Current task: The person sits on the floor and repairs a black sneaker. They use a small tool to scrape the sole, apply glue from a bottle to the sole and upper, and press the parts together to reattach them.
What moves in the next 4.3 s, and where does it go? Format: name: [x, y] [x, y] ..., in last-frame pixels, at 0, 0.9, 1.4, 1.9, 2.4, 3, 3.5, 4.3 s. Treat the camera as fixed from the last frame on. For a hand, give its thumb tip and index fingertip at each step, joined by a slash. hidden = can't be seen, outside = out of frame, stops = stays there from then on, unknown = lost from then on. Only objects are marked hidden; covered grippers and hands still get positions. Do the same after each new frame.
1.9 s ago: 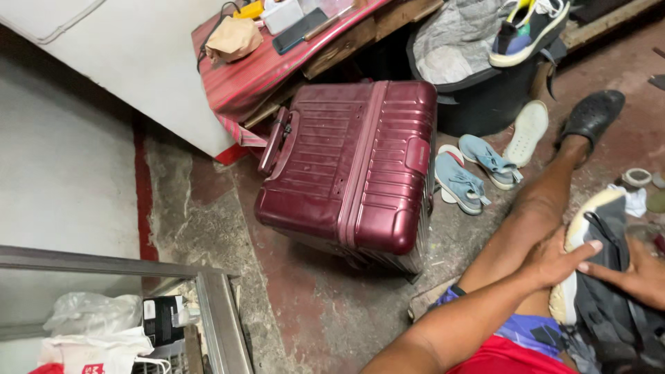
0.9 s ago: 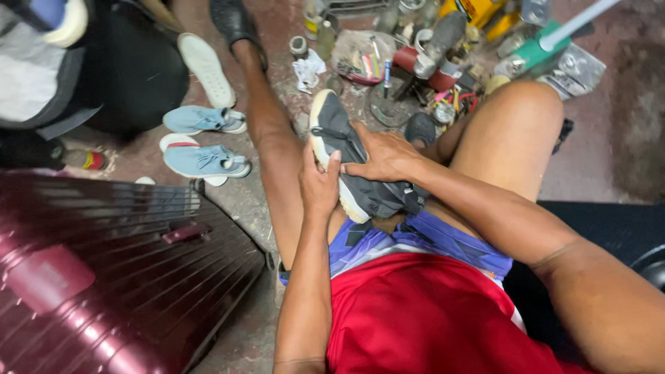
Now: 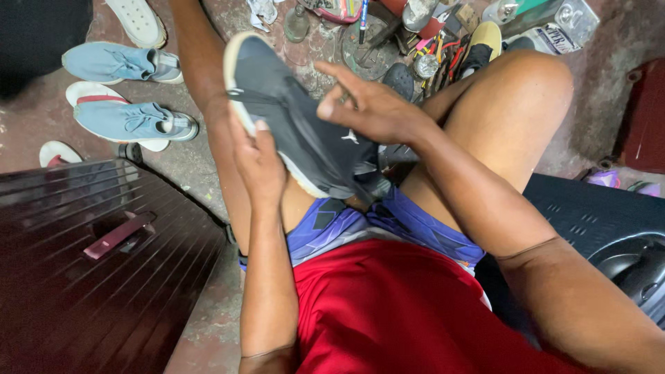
black sneaker with cream sole: [299, 123] [233, 131] [244, 190] [287, 214] [314, 216] [321, 227] [310, 222] [306, 226]
left hand: [260, 121]/[237, 92] [165, 180]/[202, 130] [221, 177]/[155, 148] [281, 194]/[214, 149] [326, 167]/[257, 158] [312, 167]/[298, 179] [292, 166]/[282, 174] [284, 175]/[280, 174]
right hand: [322, 116]/[320, 65] [307, 155]/[290, 118] [301, 186]/[281, 156] [303, 146]/[274, 121] [305, 126]/[263, 126] [287, 125]/[270, 148] [273, 138]/[256, 135] [286, 160]/[268, 123]

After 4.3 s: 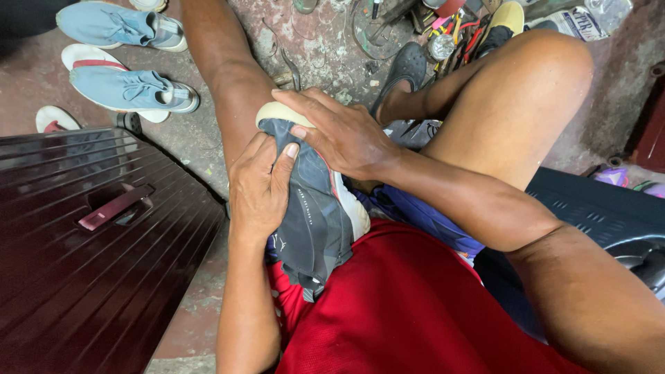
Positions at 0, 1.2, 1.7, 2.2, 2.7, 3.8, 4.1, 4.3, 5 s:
black sneaker with cream sole: [312, 199] [320, 181] [324, 178] [326, 179] [320, 185] [334, 192] [338, 193] [340, 193] [340, 188]
left hand: [293, 144]/[288, 144] [292, 127]/[280, 99] [294, 127]/[277, 104] [292, 135]/[270, 108] [260, 126]/[260, 105] [275, 115]/[284, 108] [278, 114]/[286, 107] [281, 112]/[290, 108] [280, 113]/[285, 106]
right hand: [296, 129]/[279, 87] [316, 105]/[298, 72] [319, 102]/[310, 72] [301, 123]/[329, 112] [286, 137]/[296, 124] [308, 156]/[315, 144] [313, 159]/[323, 148] [317, 158]/[331, 150] [297, 133]/[316, 112]

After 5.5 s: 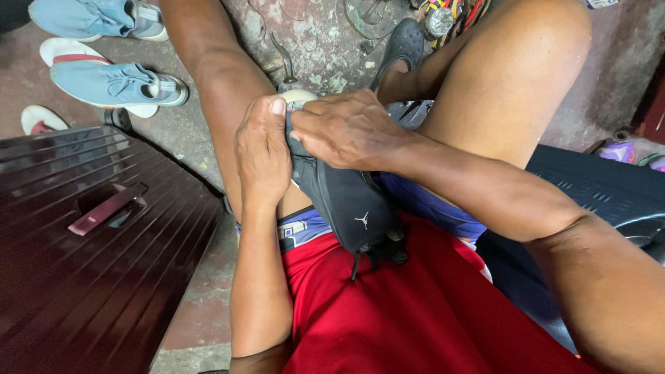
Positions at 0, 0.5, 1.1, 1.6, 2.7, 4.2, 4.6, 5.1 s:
black sneaker with cream sole: [335, 179] [341, 182] [331, 174] [340, 176] [305, 108] [272, 81] [270, 83] [291, 80]
left hand: [273, 102]/[285, 104] [280, 96]/[290, 105] [259, 91]/[279, 98] [306, 127]/[302, 94] [321, 151]/[268, 132] [241, 174]/[167, 127] [282, 146]/[262, 135] [303, 148]/[227, 132]
right hand: [296, 140]/[305, 126] [310, 147]/[311, 134] [305, 158]/[321, 145] [326, 104]/[313, 51] [335, 57]/[325, 26] [312, 78]/[301, 47] [316, 83]/[309, 39] [323, 108]/[306, 68]

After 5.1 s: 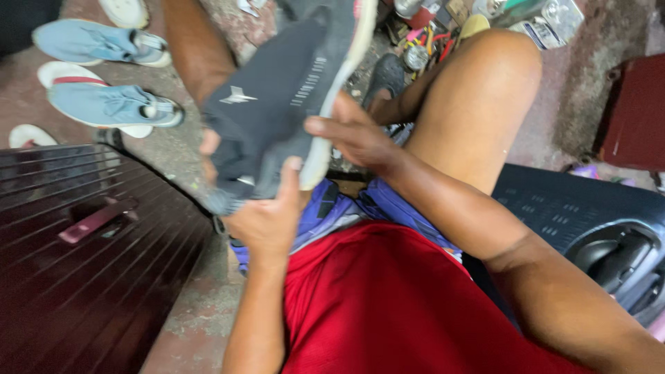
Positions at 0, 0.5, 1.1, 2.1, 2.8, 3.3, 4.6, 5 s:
black sneaker with cream sole: [286, 99] [429, 75] [348, 145] [309, 207] [315, 219] [307, 212] [306, 203] [310, 199]
left hand: [295, 161]/[223, 144] [394, 178]/[340, 120] [281, 132]/[280, 109] [320, 197]/[261, 136] [323, 188]/[288, 183] [306, 180]/[292, 177] [297, 152]/[293, 145] [297, 154]/[263, 138]
right hand: [315, 125]/[299, 89] [452, 91]/[412, 69] [368, 152]/[356, 129] [331, 196]/[332, 177] [325, 193]/[340, 135] [319, 172]/[323, 137] [320, 160]/[323, 123] [322, 159]/[326, 121]

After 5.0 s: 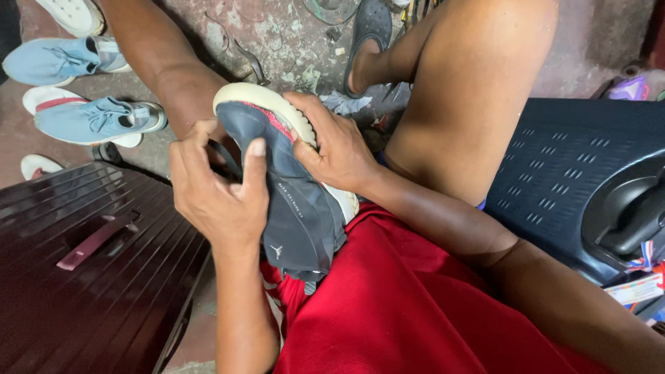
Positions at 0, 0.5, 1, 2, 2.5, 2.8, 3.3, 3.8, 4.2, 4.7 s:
black sneaker with cream sole: [291, 185] [291, 187] [295, 197] [302, 200] [304, 198] [304, 198] [307, 189] [299, 185] [302, 181] [306, 179]
left hand: [259, 144]/[219, 135] [259, 131]/[209, 119] [265, 156]/[232, 137] [285, 147]/[269, 140] [293, 156]/[282, 145] [294, 164]/[281, 152] [308, 188]/[294, 185] [242, 152]/[232, 127] [240, 87]/[267, 75] [207, 99]/[230, 74]
right hand: [298, 140]/[291, 98] [296, 143]/[287, 98] [297, 151]/[285, 104] [295, 148]/[280, 86] [293, 136]/[276, 102] [291, 132]/[279, 106] [306, 106]/[295, 76] [299, 117]/[288, 90] [307, 98]/[292, 74] [290, 132]/[305, 99]

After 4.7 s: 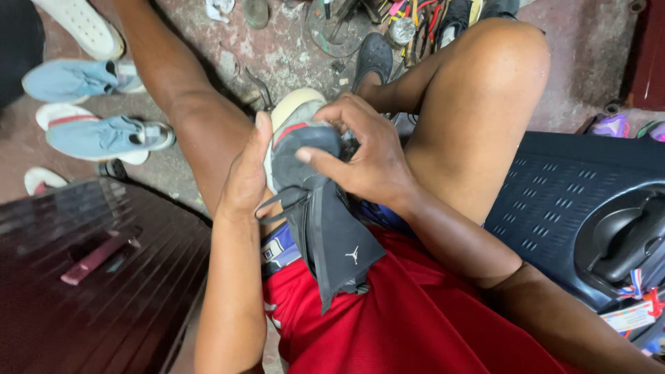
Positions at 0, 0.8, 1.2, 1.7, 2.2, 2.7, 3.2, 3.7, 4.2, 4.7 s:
black sneaker with cream sole: [317, 197] [323, 195] [326, 197] [312, 200] [319, 204] [328, 187] [319, 189] [312, 187] [309, 164] [308, 147]
left hand: [226, 116]/[247, 93] [291, 158]/[283, 120] [283, 160]/[275, 122] [250, 158]/[245, 124] [273, 197]/[305, 168] [267, 164]/[293, 170] [265, 153]/[289, 156] [244, 149]/[279, 127] [240, 142]/[289, 129] [311, 116]/[330, 114]
right hand: [306, 152]/[323, 122] [321, 154]/[326, 121] [318, 159]/[312, 148] [333, 213]/[355, 205] [350, 230]/[364, 209] [368, 192]/[347, 177] [388, 233]/[367, 224] [375, 257]/[370, 243] [395, 151]/[374, 98] [342, 154]/[333, 134]

